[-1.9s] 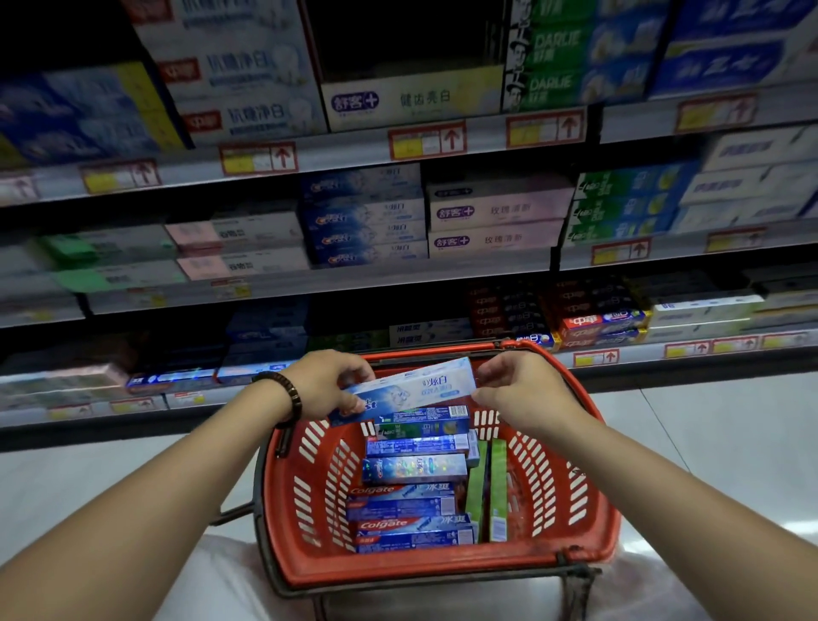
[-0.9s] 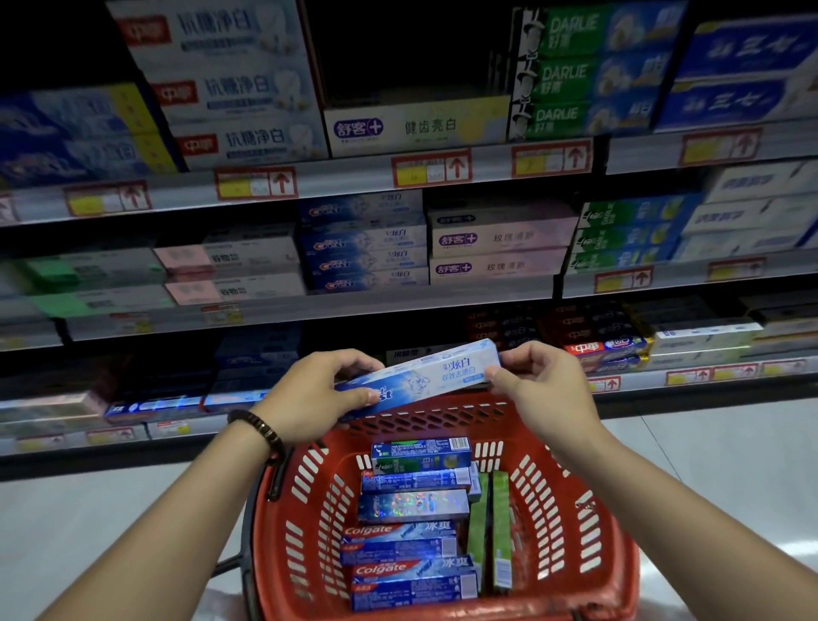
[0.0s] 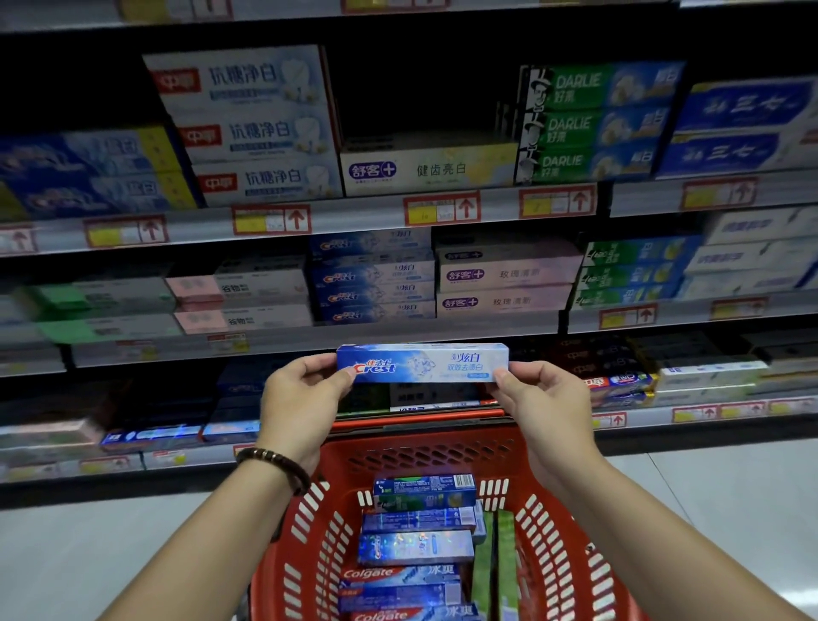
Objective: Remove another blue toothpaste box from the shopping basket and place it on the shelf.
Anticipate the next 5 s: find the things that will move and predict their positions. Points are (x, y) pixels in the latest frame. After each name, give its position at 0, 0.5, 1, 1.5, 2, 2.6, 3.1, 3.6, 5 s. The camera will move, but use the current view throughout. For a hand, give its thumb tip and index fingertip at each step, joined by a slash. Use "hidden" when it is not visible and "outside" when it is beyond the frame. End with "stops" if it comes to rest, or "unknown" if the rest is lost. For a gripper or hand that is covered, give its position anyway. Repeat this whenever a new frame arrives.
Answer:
blue and white Crest toothpaste box: (423, 362) (410, 346) (404, 323) (403, 287) (378, 258) (367, 251) stops
left hand: (354, 368)/(341, 353) (328, 358)/(331, 347) (328, 342)/(320, 315) (338, 306)/(329, 278) (327, 277)/(305, 248) (331, 271)/(295, 245) (337, 270)/(298, 246) (334, 272)/(298, 246) (329, 276)/(291, 247)
right hand: (499, 373)/(501, 371) (488, 355)/(487, 355) (485, 331)/(489, 316) (471, 288)/(475, 279) (432, 269)/(440, 247) (421, 269)/(444, 239) (416, 269)/(445, 241) (415, 267)/(444, 239) (426, 279)/(452, 241)

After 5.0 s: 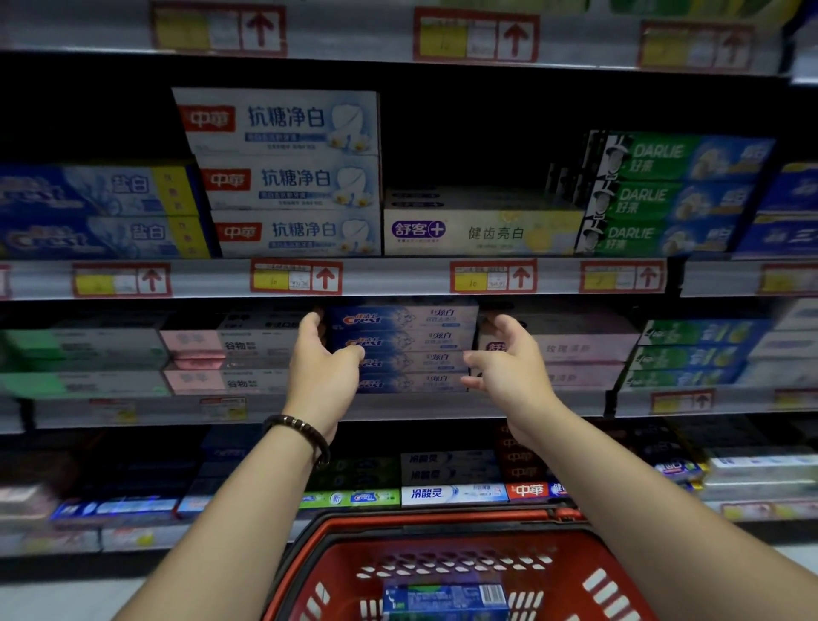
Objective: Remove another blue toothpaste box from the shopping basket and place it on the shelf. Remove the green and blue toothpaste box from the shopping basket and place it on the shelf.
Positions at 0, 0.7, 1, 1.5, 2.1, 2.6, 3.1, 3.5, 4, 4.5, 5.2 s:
left hand: (356, 345)/(314, 307) (359, 364)/(325, 337) (378, 391)/(349, 359) (395, 451)/(373, 410) (408, 493)/(402, 467) (406, 514)/(405, 491) (414, 570)/(413, 543) (409, 600)/(409, 577) (418, 604)/(401, 587) (414, 615)/(394, 614) (404, 603)/(393, 599)
right hand: (469, 355)/(497, 311) (477, 375)/(499, 335) (485, 394)/(502, 352) (515, 463)/(522, 413) (540, 517)/(540, 469) (557, 547)/(553, 512) (563, 604)/(552, 577) (568, 617)/(556, 599) (562, 620)/(551, 608) outside outside

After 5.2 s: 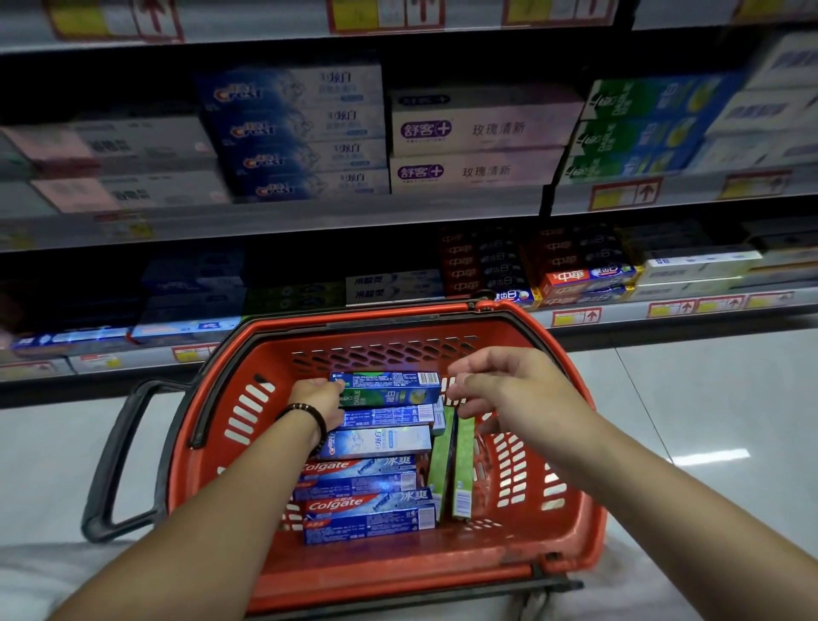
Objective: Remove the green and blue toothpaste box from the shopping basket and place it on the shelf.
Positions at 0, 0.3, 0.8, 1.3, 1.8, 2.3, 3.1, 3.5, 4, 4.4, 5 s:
green and blue Darlie toothpaste box: (386, 388) (383, 390) (380, 392) (386, 376) (393, 353) (401, 338) (422, 302) (429, 290) (502, 279) (599, 259) (672, 196)
left hand: (343, 388)/(336, 387) (338, 391)/(329, 384) (325, 387)/(322, 381) (318, 368)/(316, 365) (316, 348)/(319, 349) (327, 334)/(323, 329) (325, 308)/(332, 300) (328, 296)/(333, 289) (388, 282)/(396, 284) (477, 264)/(482, 262) (550, 206)/(558, 190)
right hand: (461, 377)/(452, 374) (461, 376)/(451, 373) (471, 374)/(459, 377) (466, 378)/(475, 361) (467, 356)/(484, 345) (480, 338)/(488, 336) (524, 297)/(519, 292) (536, 284)/(531, 286) (628, 275)/(618, 273) (730, 267)/(740, 251) outside

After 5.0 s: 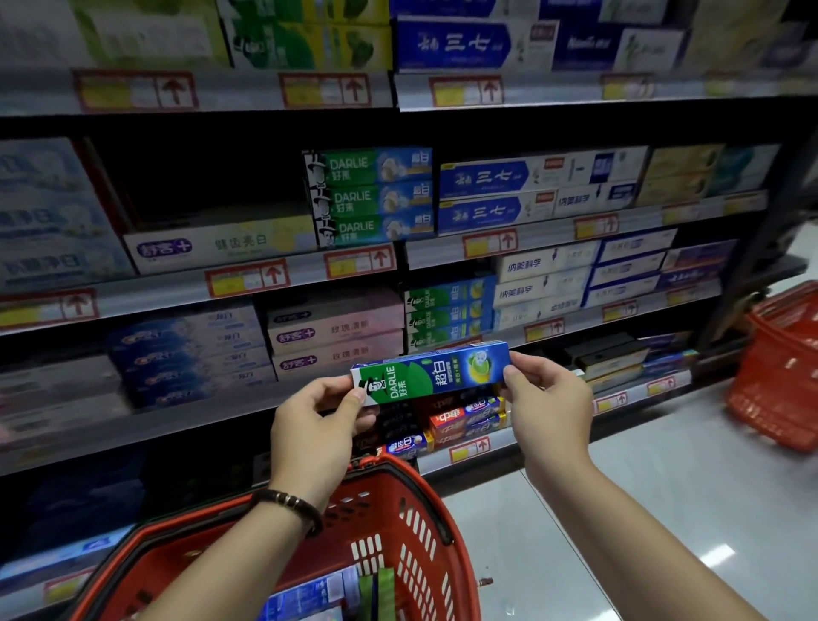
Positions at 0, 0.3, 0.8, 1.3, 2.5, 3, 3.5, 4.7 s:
green and blue Darlie toothpaste box: (431, 373) (439, 348) (450, 312) (455, 284) (440, 271) stops
left hand: (357, 391)/(360, 381) (372, 368)/(374, 356) (393, 327)/(394, 312) (411, 305)/(405, 281) (426, 291)/(388, 269) (431, 292)/(389, 274) (435, 298)/(400, 276) (426, 298)/(390, 270)
right hand: (515, 364)/(512, 354) (517, 343)/(515, 332) (514, 311)/(513, 299) (510, 283)/(509, 271) (469, 280)/(492, 261) (474, 287)/(485, 264) (470, 278)/(478, 261) (486, 286)/(490, 268)

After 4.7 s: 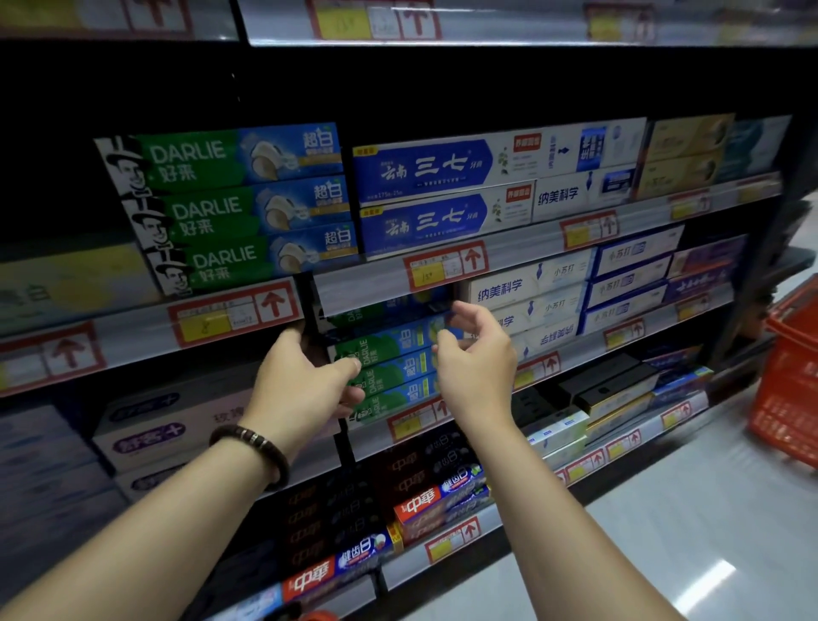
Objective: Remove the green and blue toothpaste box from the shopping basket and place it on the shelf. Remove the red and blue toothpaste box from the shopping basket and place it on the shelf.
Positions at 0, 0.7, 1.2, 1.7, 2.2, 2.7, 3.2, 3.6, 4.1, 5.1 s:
left hand: (355, 358)/(301, 316) (295, 418)/(278, 369) (188, 553)/(188, 496) outside outside outside outside outside outside outside
right hand: (446, 330)/(451, 301) (427, 385)/(433, 355) (391, 477)/(398, 433) outside/(198, 612) outside outside outside outside outside outside

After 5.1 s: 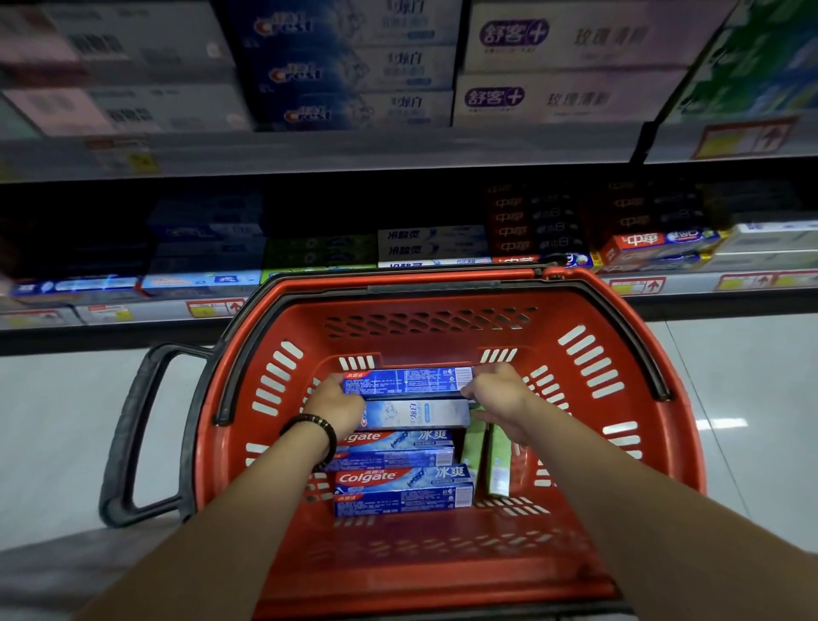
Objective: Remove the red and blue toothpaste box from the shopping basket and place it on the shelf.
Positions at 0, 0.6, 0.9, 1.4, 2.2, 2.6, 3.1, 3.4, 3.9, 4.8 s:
red and blue Colgate toothpaste box: (408, 382) (413, 377) (423, 377) (438, 368) (484, 344) (484, 336) (486, 278) (485, 276) (486, 275) (431, 334)
left hand: (359, 398)/(358, 382) (362, 382)/(345, 366) (360, 370)/(349, 365) (359, 362)/(349, 362) (346, 342)/(331, 335) (322, 312)/(327, 317) (295, 257)/(316, 284) (295, 258)/(311, 292) (313, 281)/(308, 266) (437, 380)/(464, 268)
right hand: (462, 397)/(459, 390) (476, 384)/(479, 378) (492, 379)/(498, 367) (529, 373)/(533, 358) (634, 311)/(631, 318) (662, 302)/(647, 322) (674, 268)/(664, 268) (673, 263)/(667, 271) (687, 258)/(678, 249) (537, 311)/(564, 297)

